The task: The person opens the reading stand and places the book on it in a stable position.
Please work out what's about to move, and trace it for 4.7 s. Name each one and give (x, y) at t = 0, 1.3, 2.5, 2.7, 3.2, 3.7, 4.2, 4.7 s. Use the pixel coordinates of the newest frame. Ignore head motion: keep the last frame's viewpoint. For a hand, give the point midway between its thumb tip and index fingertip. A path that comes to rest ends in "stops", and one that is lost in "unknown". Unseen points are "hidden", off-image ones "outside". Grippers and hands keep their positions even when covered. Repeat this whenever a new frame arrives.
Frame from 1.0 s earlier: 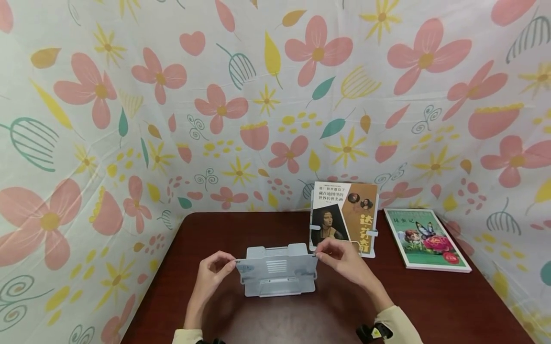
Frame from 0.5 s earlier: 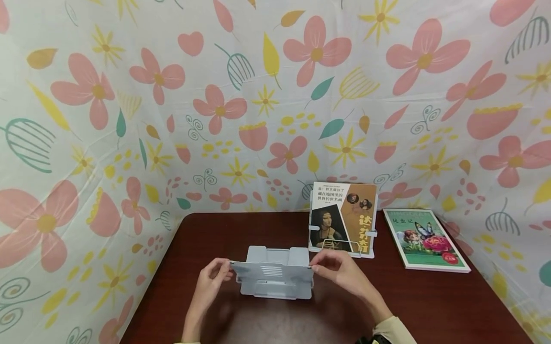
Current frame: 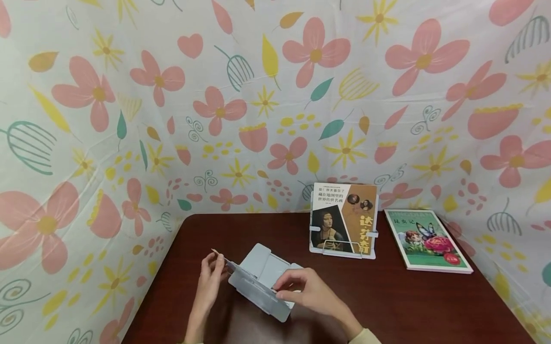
pale blue folding reading stand: (257, 281) (261, 271) (261, 271) (261, 271) (261, 270) (262, 270) (268, 271) (276, 272)
left hand: (228, 254) (254, 228) (251, 236) (250, 236) (252, 235) (256, 235) (277, 235) (288, 238)
right hand: (285, 293) (298, 308) (303, 304) (304, 302) (300, 288) stops

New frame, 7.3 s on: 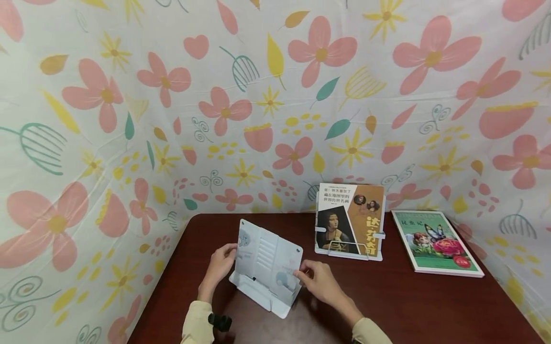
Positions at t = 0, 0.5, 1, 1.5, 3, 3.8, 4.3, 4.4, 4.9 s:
pale blue folding reading stand: (267, 266) (268, 258) (268, 253) stops
green book with butterfly cover: (435, 243) (435, 243) (435, 243) (435, 243) (430, 242) (428, 255) (427, 265) (427, 264) (385, 246)
left hand: (246, 247) (244, 251) (243, 251) (246, 235) (408, 273) unknown
right hand: (305, 275) (309, 255) (311, 246) (324, 251) (457, 265) unknown

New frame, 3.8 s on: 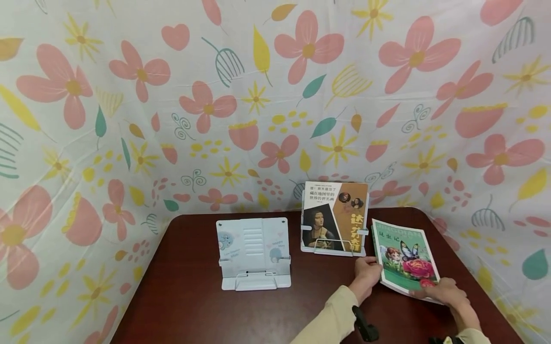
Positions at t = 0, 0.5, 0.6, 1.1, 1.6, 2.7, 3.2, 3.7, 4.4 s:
green book with butterfly cover: (410, 250) (409, 260) (410, 258) (371, 243) (306, 228) (251, 228) (251, 237) (252, 244) (252, 244)

